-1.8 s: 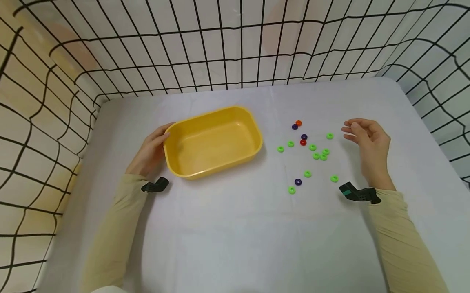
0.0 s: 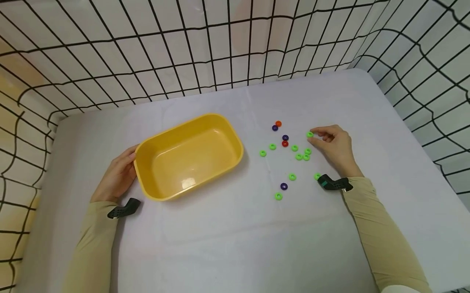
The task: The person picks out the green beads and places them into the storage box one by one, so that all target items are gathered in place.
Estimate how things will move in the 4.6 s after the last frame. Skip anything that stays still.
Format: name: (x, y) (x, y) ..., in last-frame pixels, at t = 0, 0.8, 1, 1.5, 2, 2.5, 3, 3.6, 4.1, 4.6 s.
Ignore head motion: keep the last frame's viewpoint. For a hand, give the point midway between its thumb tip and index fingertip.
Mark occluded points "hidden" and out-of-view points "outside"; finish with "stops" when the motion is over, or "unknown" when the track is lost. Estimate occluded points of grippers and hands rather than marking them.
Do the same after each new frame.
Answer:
green ring bead: (310, 134) (311, 133) (310, 128) (225, 100) (157, 143) (154, 159) (158, 159) stops
right hand: (313, 135) (314, 134) (312, 127) (230, 101) (163, 144) (159, 158) (162, 158) (165, 158) (164, 139) (272, 126)

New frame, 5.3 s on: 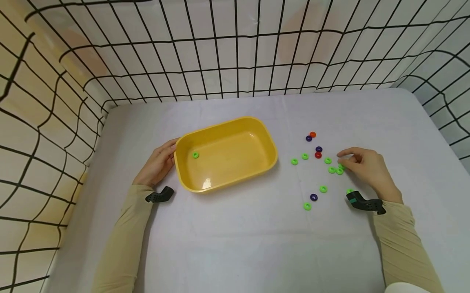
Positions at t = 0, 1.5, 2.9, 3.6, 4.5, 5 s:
right hand: (341, 158) (342, 166) (222, 133) (210, 146) stops

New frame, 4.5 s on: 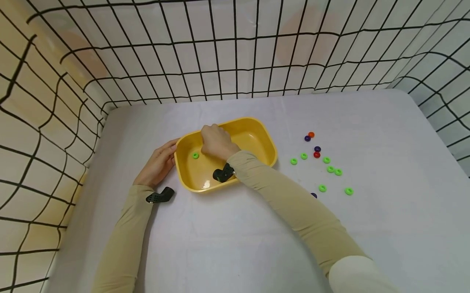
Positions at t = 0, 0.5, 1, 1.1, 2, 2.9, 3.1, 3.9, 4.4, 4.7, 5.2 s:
green ring bead: (294, 161) (294, 161) (294, 161) (294, 161) (294, 161) (294, 160) (293, 160) (294, 159) (292, 160) (292, 158) (291, 140)
right hand: (210, 147) (210, 146) (263, 113) (281, 122) (298, 163) (298, 163) (298, 163) (298, 162) (298, 161) (295, 160) (294, 141)

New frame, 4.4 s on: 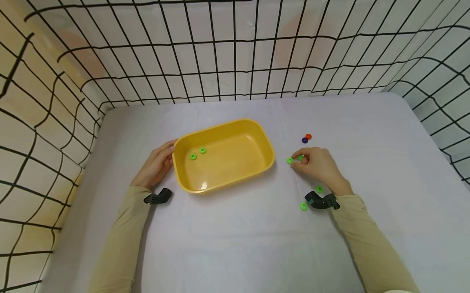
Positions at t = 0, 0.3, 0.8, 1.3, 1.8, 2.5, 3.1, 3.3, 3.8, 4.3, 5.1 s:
green ring bead: (290, 161) (290, 160) (289, 141) (229, 128) (211, 141) (212, 147) stops
right hand: (296, 162) (293, 161) (292, 142) (234, 129) (215, 141) (217, 147) (218, 146) (217, 145) (244, 128) (291, 177) (304, 207)

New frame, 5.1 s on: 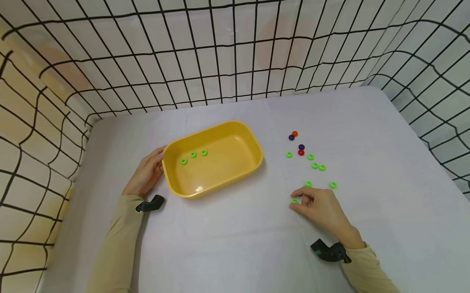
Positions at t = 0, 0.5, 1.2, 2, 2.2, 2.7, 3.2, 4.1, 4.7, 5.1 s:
green ring bead: (294, 200) (294, 201) (293, 194) (218, 137) (212, 146) hidden hidden (215, 150) stops
right hand: (294, 202) (296, 203) (296, 195) (222, 139) (216, 147) (218, 149) (219, 150) (271, 122) (292, 154) (293, 155)

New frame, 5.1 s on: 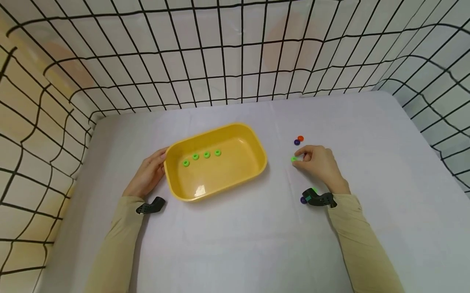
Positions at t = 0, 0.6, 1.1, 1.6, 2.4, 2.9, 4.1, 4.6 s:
right hand: (298, 160) (298, 160) (298, 161) (298, 160) (296, 159) (299, 155) (230, 148) (232, 146)

